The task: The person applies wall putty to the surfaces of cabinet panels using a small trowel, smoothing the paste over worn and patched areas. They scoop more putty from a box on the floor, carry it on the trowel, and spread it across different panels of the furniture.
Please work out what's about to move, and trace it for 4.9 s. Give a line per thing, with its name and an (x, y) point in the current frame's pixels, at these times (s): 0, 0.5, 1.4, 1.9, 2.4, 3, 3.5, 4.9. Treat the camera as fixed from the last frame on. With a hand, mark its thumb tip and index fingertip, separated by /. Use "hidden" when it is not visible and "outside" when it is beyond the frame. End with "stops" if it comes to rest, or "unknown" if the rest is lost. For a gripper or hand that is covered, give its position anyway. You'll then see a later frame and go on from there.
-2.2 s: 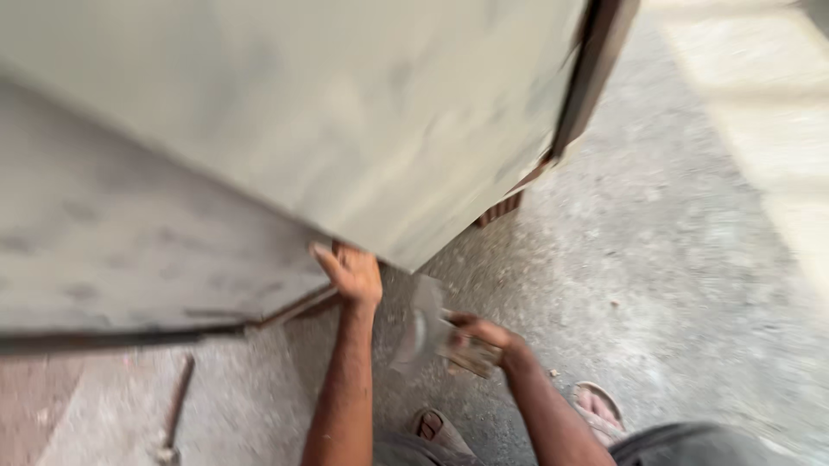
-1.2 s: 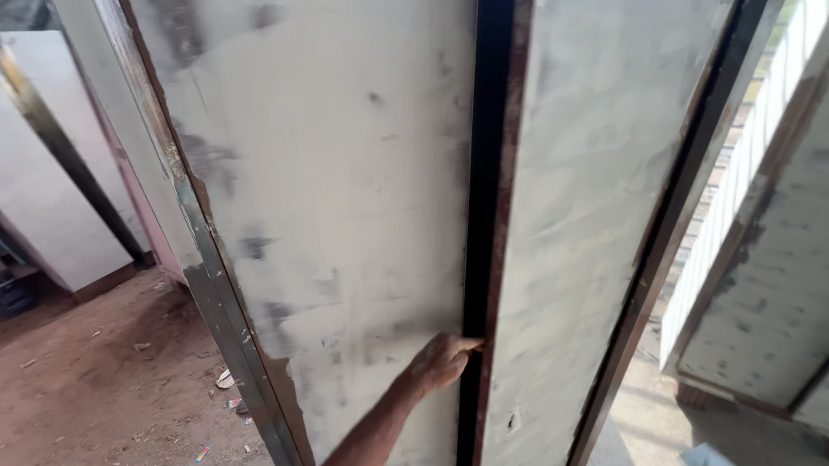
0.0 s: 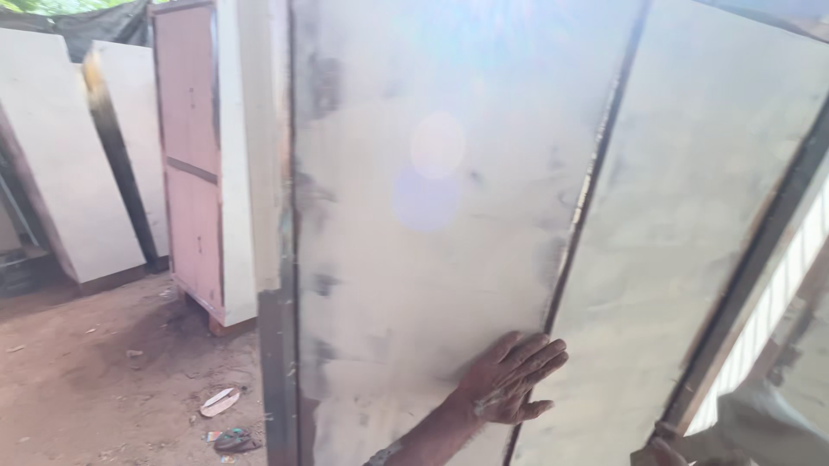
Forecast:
T-shaped putty trowel: (758, 430) (454, 44) (466, 76) (408, 55) (500, 60) (659, 54) (586, 184) (578, 57)
patchy beige cabinet door: (434, 246) (446, 233) (404, 262) stops
left hand: (546, 395)/(560, 345) (422, 300)/(422, 260) (352, 220)/(321, 185) (345, 213)/(293, 191) (337, 159)/(302, 118) (330, 125)/(280, 80) (338, 124)/(294, 78) (336, 119)/(270, 89)
right hand: (667, 414)/(738, 411) (424, 130)/(409, 66) (464, 114)/(448, 107) (444, 82)/(401, 88) (545, 102)/(490, 85) (697, 119)/(651, 80) (592, 227)/(608, 199) (633, 86)/(567, 85)

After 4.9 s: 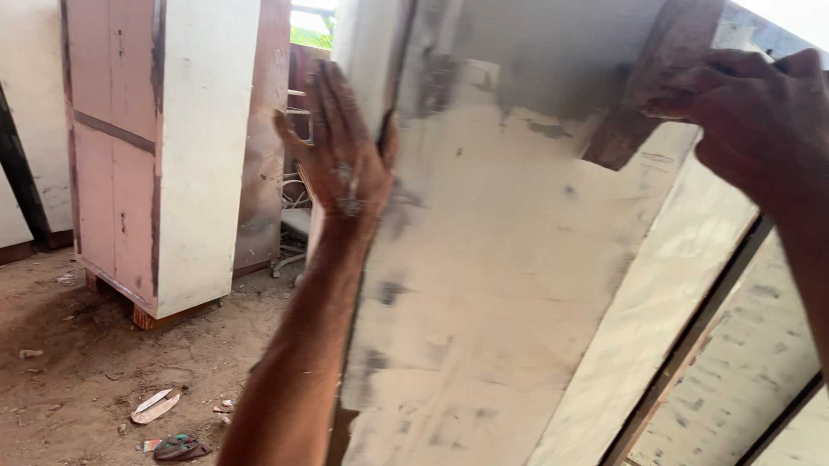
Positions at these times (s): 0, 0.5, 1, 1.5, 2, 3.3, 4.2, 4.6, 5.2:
T-shaped putty trowel: (663, 84) (785, 135) (463, 141) (557, 154) (652, 159) (442, 110) (686, 167) (649, 302) (462, 233)
left hand: (393, 109)/(329, 67) (378, 107)/(318, 65) (381, 107)/(338, 65) (386, 107)/(333, 66) (364, 120)/(312, 74) (383, 158)/(351, 118) (355, 148)/(300, 109) (356, 150)/(308, 106) (356, 156)/(318, 114)
right hand: (712, 120)/(647, 109) (750, 187)/(687, 161) (479, 183)/(450, 174) (585, 187)/(542, 184) (671, 214)/(628, 186) (455, 152)/(435, 153) (710, 220)/(654, 203) (666, 337)/(622, 309) (425, 288)/(435, 230)

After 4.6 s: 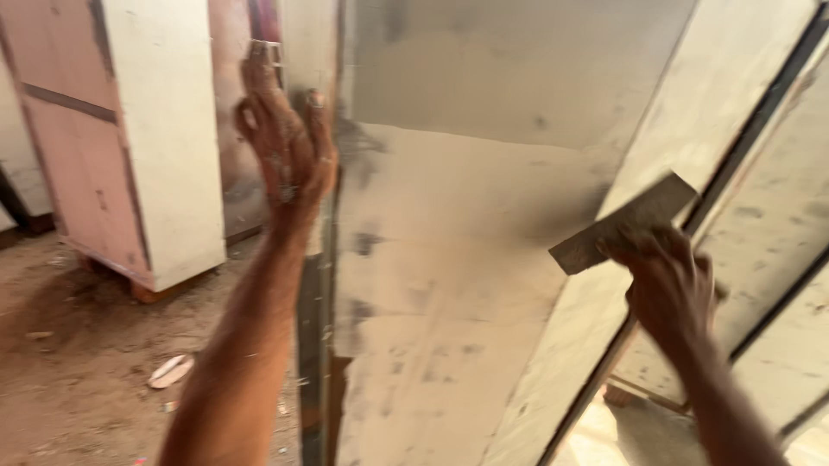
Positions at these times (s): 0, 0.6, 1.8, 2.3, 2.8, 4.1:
T-shaped putty trowel: (628, 230) (439, 178) (552, 190) (620, 206) (533, 300) (681, 215)
left hand: (316, 97)/(257, 52) (314, 104)/(268, 60) (305, 121)/(235, 91) (294, 133)/(222, 100) (323, 132)/(263, 98) (320, 141)/(251, 105)
right hand: (644, 263)/(602, 240) (406, 237)/(411, 177) (566, 226)/(516, 221) (614, 252)/(585, 236) (536, 333)/(505, 303) (693, 262)/(658, 251)

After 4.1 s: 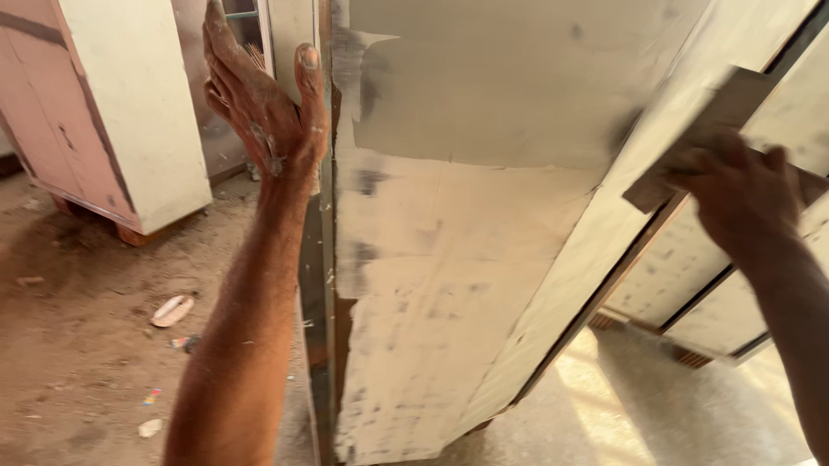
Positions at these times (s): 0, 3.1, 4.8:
T-shaped putty trowel: (703, 145) (442, 202) (547, 444)
right hand: (708, 195)/(673, 184) (443, 259)/(421, 245) (549, 443)/(544, 420)

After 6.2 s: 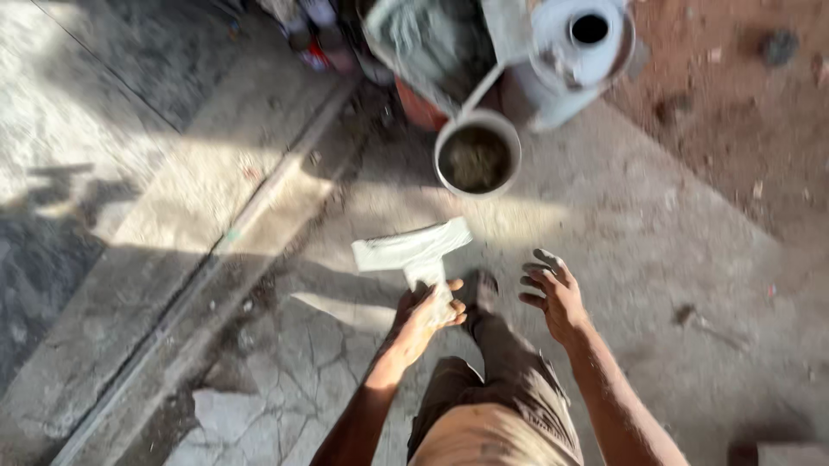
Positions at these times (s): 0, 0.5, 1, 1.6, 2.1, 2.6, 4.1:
T-shaped putty trowel: (417, 255) (386, 124) (425, 65) (443, 66) (454, 70) (446, 63) (458, 33)
flat rectangular metal scraper: (509, 28) (509, 28) (507, 34) (436, 70) (444, 53) (460, 41) (508, 50)
left hand: (445, 293)/(458, 282) (402, 148)/(409, 156) (423, 84)/(428, 90) (439, 92)/(448, 97) (442, 91)/(444, 98) (438, 86)/(444, 86) (454, 54)/(459, 61)
right hand: (542, 263)/(537, 246) (489, 83)/(511, 69) (506, 46)/(532, 23) (442, 97)/(446, 69) (449, 88)/(454, 59) (459, 69)/(464, 46) (492, 84)/(500, 69)

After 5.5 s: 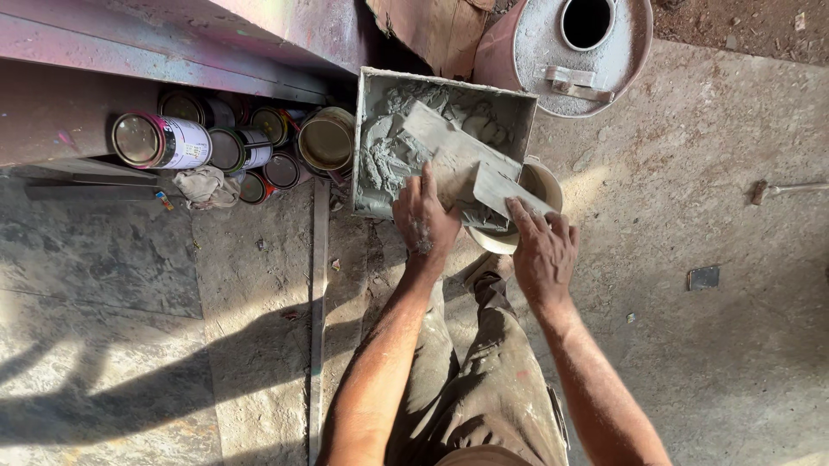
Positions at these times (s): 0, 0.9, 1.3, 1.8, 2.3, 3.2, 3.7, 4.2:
T-shaped putty trowel: (459, 153) (426, 217) (504, 177) (463, 203) (466, 208) (454, 197) (454, 198) (453, 204)
flat rectangular metal scraper: (509, 194) (504, 110) stops
left hand: (469, 192)/(424, 145) (430, 244)/(442, 254) (439, 241)/(477, 254) (387, 217)/(429, 201) (392, 227)/(439, 209) (351, 242)/(404, 213) (353, 231)/(402, 206) (354, 232)/(406, 211)
right hand: (526, 224)/(509, 196) (498, 183)/(508, 169) (504, 207)/(493, 187) (443, 213)/(447, 205) (449, 215)/(455, 212) (440, 203)/(435, 198) (436, 205)/(432, 198) (434, 211)/(434, 203)

